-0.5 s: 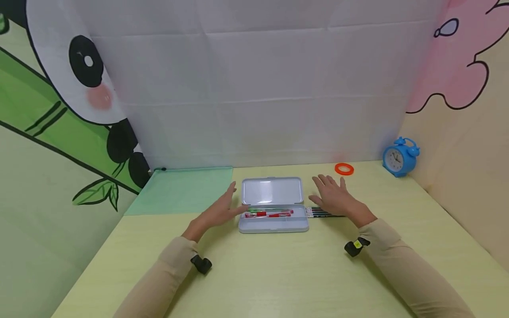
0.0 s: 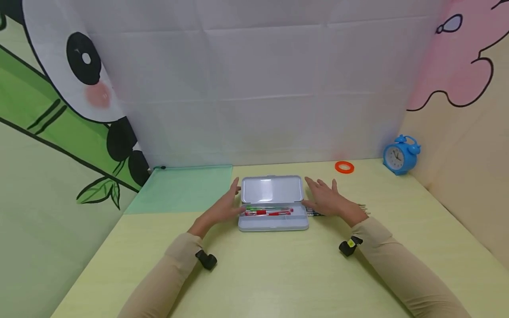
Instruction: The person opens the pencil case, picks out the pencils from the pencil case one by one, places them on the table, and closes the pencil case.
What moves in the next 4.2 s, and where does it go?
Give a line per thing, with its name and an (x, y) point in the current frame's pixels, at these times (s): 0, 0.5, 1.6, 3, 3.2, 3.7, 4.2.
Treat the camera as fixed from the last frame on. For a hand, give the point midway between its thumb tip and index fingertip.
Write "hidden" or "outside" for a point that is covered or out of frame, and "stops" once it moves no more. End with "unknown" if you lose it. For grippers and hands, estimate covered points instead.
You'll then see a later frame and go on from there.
pale lavender pencil case: (273, 207) (273, 207) (273, 207) (273, 213) (272, 216) stops
left hand: (236, 191) (234, 189) (242, 199) (238, 198) (237, 200) (238, 204) (237, 220)
right hand: (296, 189) (293, 187) (291, 194) (290, 194) (290, 198) (291, 208) (290, 217)

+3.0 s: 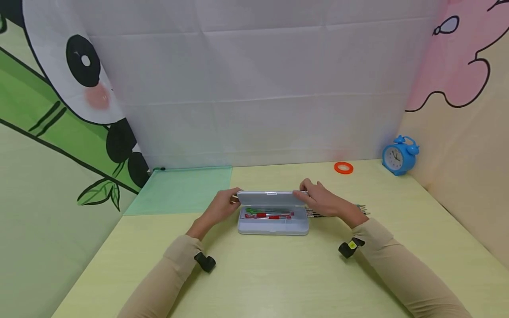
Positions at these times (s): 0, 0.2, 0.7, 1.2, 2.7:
left hand: (238, 199) (237, 201) (238, 205) (237, 221) (238, 224)
right hand: (290, 194) (290, 199) (291, 208) (290, 218) (289, 222)

